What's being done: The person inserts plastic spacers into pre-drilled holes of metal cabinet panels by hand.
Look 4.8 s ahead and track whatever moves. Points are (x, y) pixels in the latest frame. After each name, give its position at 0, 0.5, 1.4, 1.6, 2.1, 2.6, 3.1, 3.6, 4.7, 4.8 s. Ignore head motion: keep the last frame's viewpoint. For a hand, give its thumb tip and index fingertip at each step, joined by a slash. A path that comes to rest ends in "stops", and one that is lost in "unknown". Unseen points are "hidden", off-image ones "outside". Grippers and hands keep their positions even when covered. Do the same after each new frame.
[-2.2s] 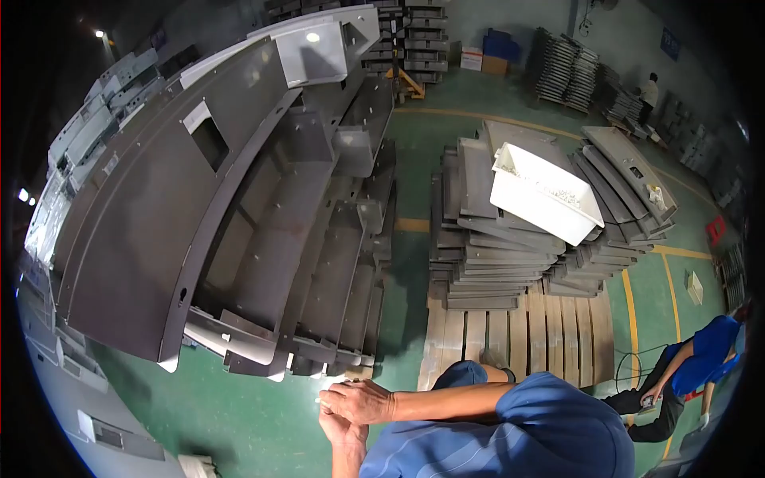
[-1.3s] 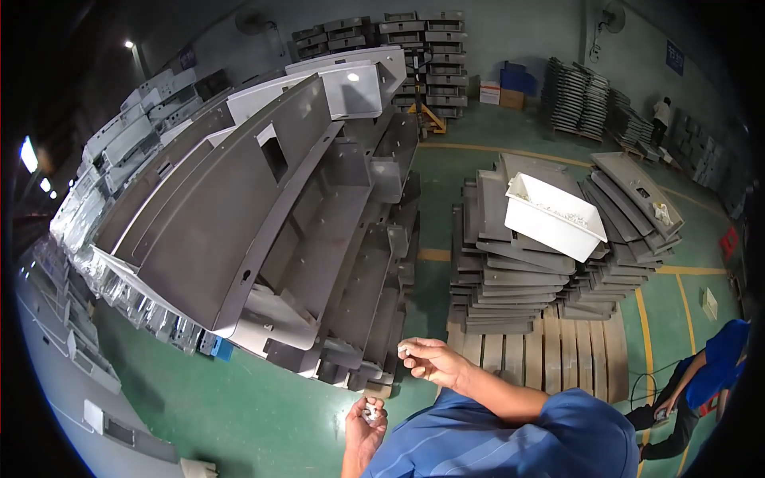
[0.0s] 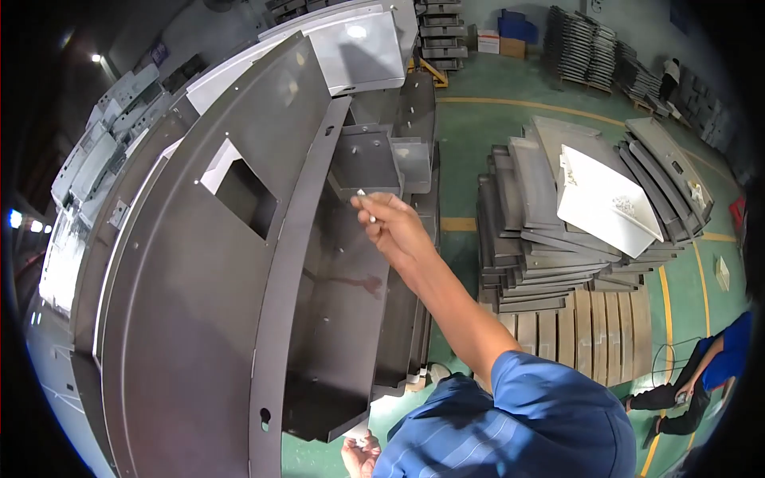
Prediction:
handful of white plastic spacers: (362, 443) (342, 452) (346, 436) (341, 437) (342, 436) (350, 431) (346, 435) hidden hidden (397, 463)
white plastic spacer: (361, 192) (357, 162) (351, 155) stops
white plastic spacer: (372, 219) (362, 178) (353, 171) (354, 178) (358, 197) (360, 201) (359, 198) hidden (349, 203) (349, 203)
left hand: (349, 432)/(355, 434) (344, 447)/(342, 445) (330, 426)/(337, 428) (328, 429)/(333, 431) (329, 427)/(335, 430) (338, 422)/(344, 424) (335, 428)/(341, 430) (338, 439)/(344, 441) (382, 470)/(377, 432) (384, 466)/(388, 422)
right hand: (365, 199)/(367, 199) (362, 161)/(355, 166) (355, 149)/(343, 156) (350, 151)/(340, 157) (354, 171)/(348, 182) (369, 202)/(361, 200) (365, 194)/(364, 198) (353, 192)/(363, 188) (399, 476)/(386, 460) (406, 469)/(397, 457)

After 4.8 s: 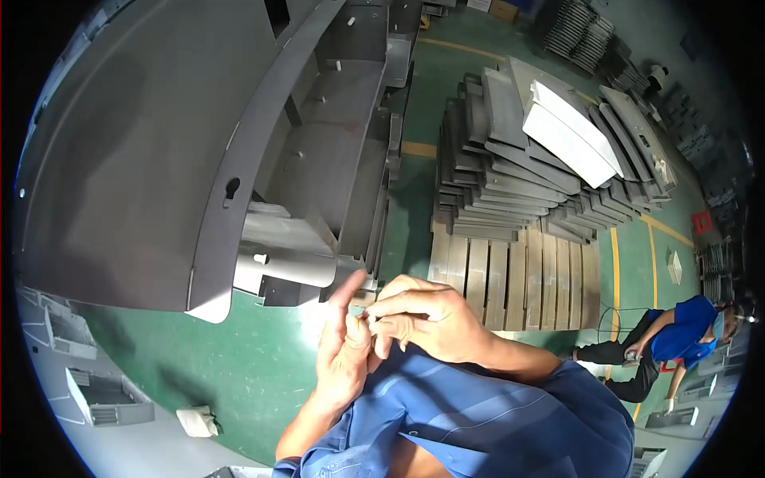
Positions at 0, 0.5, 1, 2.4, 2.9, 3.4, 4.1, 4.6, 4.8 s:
handful of white plastic spacers: (371, 325) (374, 298) (377, 269) (379, 292) (388, 306) (383, 312) (372, 324) (369, 320) (381, 321)
white plastic spacer: hidden hidden (401, 256) (378, 189) (323, 100) stops
left hand: (358, 318)/(358, 277) (359, 284)/(365, 259) (352, 254)/(372, 236) (364, 254)/(379, 235) (388, 287)/(399, 277) (367, 281)/(387, 275) (356, 293)/(377, 287) (356, 298)/(375, 297) (380, 291)/(386, 283)
right hand: (383, 330)/(371, 315) (388, 298)/(371, 276) (403, 265)/(397, 258) (386, 179)/(384, 181) (327, 100)/(327, 97) (321, 102)/(323, 99) (303, 154)/(298, 152) (365, 232)/(355, 219) (392, 309)/(382, 299)

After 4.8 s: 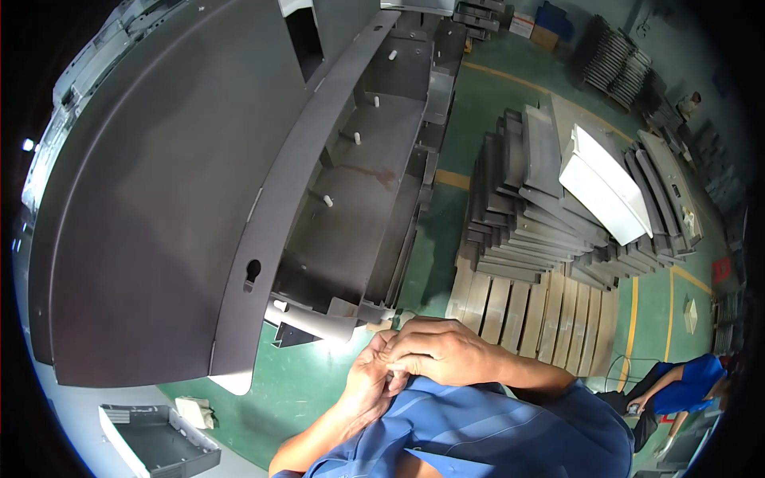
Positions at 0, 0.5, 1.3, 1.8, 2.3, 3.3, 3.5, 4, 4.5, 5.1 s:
handful of white plastic spacers: (392, 372) (405, 352) (388, 340) (395, 364) (389, 365) (385, 342) (389, 344) (395, 349) (400, 354) (390, 356)
white plastic spacer: hidden (368, 255) hidden hidden (299, 266) stops
white plastic spacer: hidden hidden hidden hidden hidden hidden hidden hidden (405, 336) (371, 316)
left hand: (395, 344)/(402, 335) (412, 341)/(421, 334) (394, 332)/(403, 330) (373, 344)/(410, 350) (373, 327)/(414, 348) (390, 335)/(405, 328) (392, 335)/(408, 327) (398, 338)/(413, 328) (389, 327)/(410, 326) (386, 332)/(402, 328)
right hand: (404, 368)/(396, 358) (378, 265)/(376, 253) (308, 256)/(306, 258) (319, 274)/(324, 269) (402, 338)/(394, 327) (291, 280)/(278, 291) (283, 276)/(273, 288) (283, 282)/(285, 279) (426, 339)/(424, 327) (409, 335)/(400, 319)

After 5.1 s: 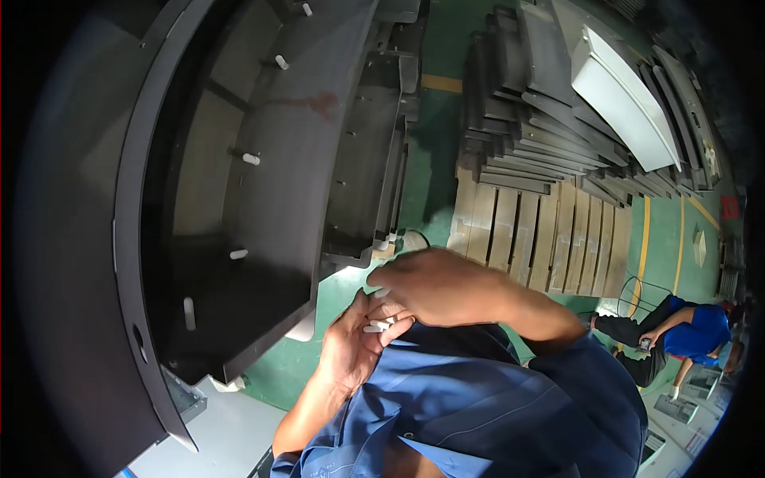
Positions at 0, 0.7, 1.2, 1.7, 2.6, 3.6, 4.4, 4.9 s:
handful of white plastic spacers: (378, 325) (374, 316) (375, 319) hidden hidden (379, 294) hidden hidden
white plastic spacer: (352, 274) (332, 250) hidden hidden hidden hidden hidden hidden
left hand: (370, 298)/(390, 288) (371, 309)/(380, 295) (373, 306)/(387, 293) (364, 282)/(390, 276) (373, 294)/(386, 283) (366, 287)/(383, 288) (381, 316)/(391, 330) (375, 312)/(386, 312)
right hand: (398, 298)/(385, 280) (333, 243)/(331, 244) (332, 248)/(333, 250) (390, 320)/(383, 308) (390, 239)/(387, 237) (347, 220)/(343, 220) (335, 237)/(331, 234) (349, 190)/(344, 185)

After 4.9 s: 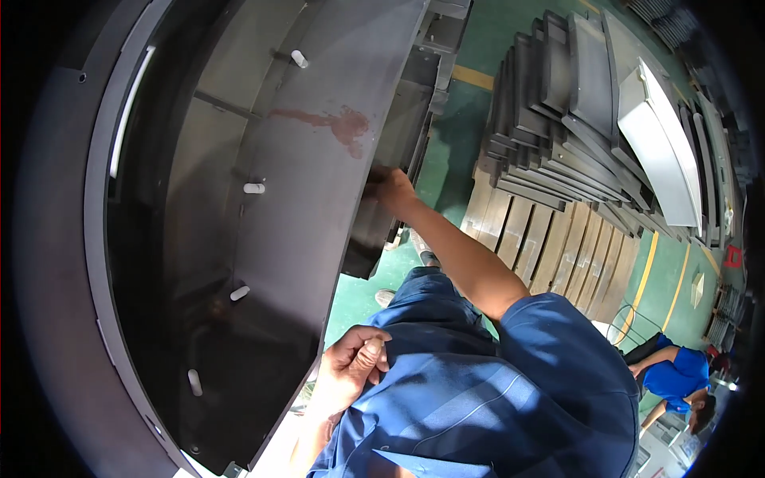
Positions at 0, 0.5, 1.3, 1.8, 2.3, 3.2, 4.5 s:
white plastic spacer: hidden hidden (386, 352) (427, 312) (462, 275) hidden (374, 129)
left hand: (377, 342)/(387, 339) (377, 338)/(387, 330) (374, 341)/(387, 336) (414, 291)/(423, 324) (433, 376)/(440, 360) (277, 419)/(265, 406) (275, 400)/(272, 384)
right hand: (359, 190)/(354, 183) (363, 187)/(355, 182) (354, 193)/(353, 185) (427, 306)/(421, 298) (456, 256)/(451, 249) (379, 137)/(379, 129) (642, 148)/(642, 141)

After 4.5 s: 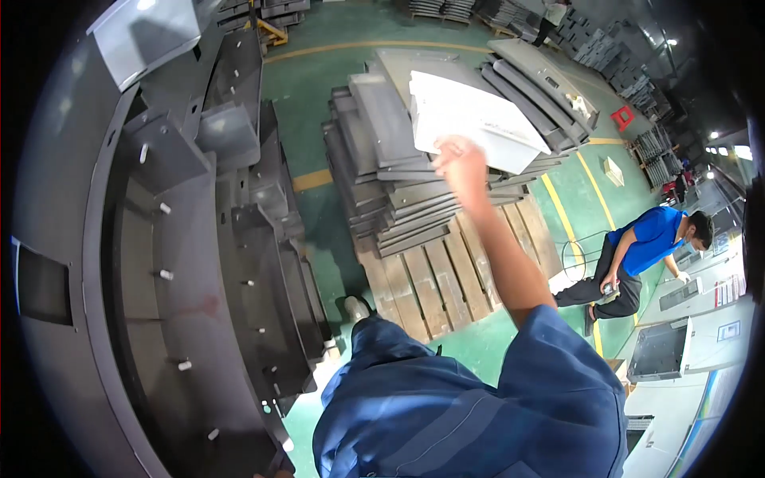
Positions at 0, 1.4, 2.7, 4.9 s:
white plastic spacer: hidden (359, 118) (262, 251) (245, 248)
left hand: outside/(254, 477) outside outside unknown
right hand: (443, 151)/(440, 146) (367, 122)/(356, 122) (261, 260)/(264, 260) (251, 244)/(252, 249)

